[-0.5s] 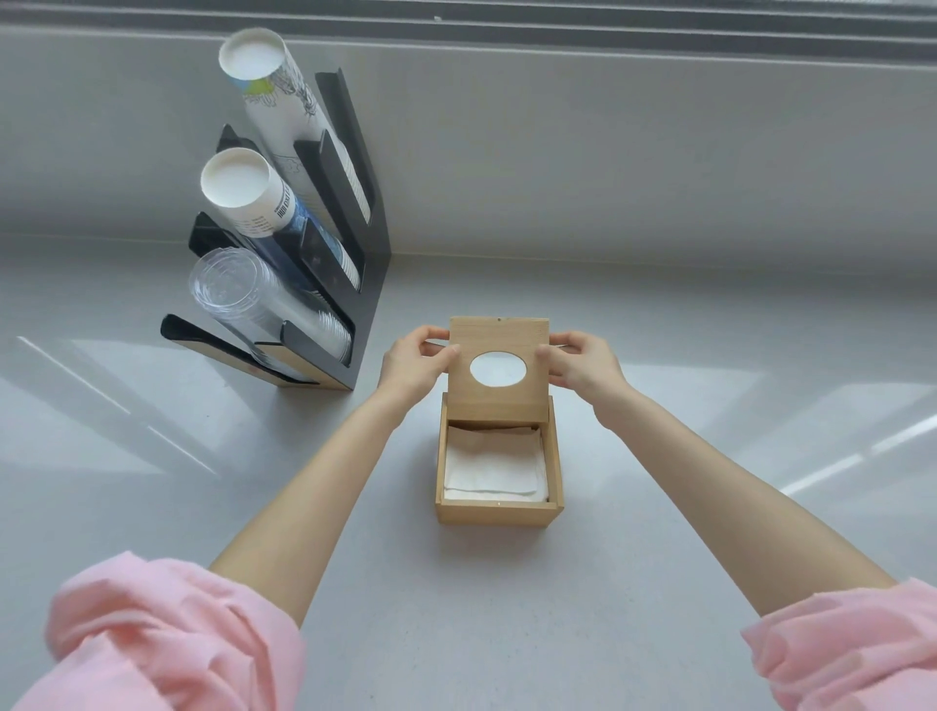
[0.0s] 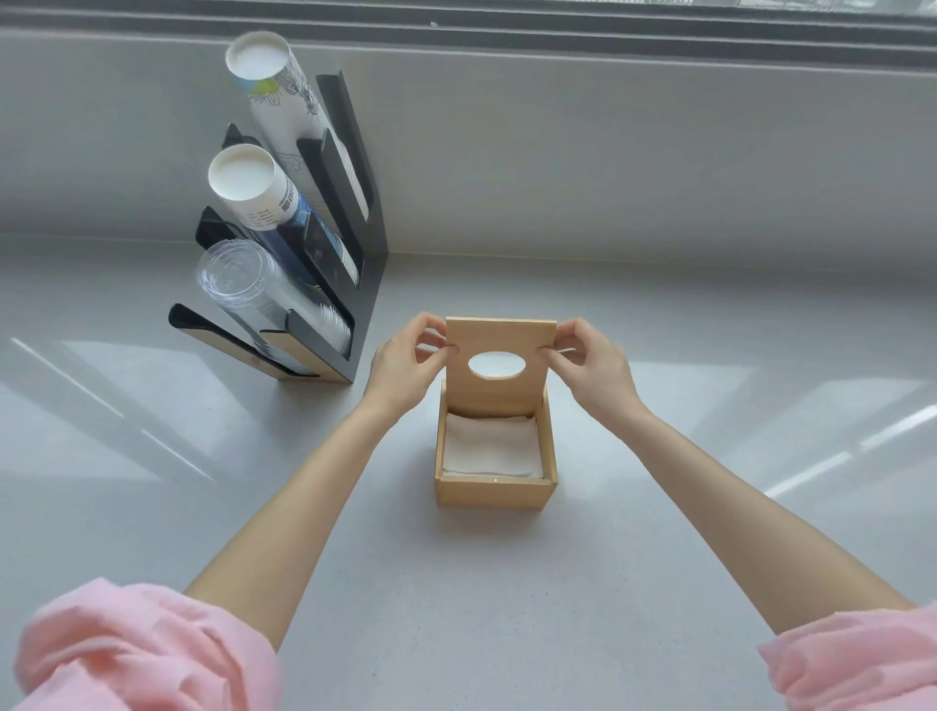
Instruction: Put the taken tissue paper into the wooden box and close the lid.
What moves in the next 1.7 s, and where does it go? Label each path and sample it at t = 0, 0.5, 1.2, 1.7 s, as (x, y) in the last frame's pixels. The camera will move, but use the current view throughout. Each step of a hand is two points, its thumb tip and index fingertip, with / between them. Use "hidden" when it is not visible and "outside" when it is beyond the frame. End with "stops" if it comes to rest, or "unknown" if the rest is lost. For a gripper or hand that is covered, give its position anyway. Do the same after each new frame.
wooden tissue box lid with oval hole: (498, 365) (496, 408) (495, 431) (494, 431)
left hand: (454, 346)/(450, 339) (450, 429)/(459, 404) (449, 482)/(455, 447) (455, 481)/(453, 450)
right hand: (543, 349)/(543, 344) (553, 430)/(530, 410) (543, 478)/(527, 442) (543, 479)/(529, 439)

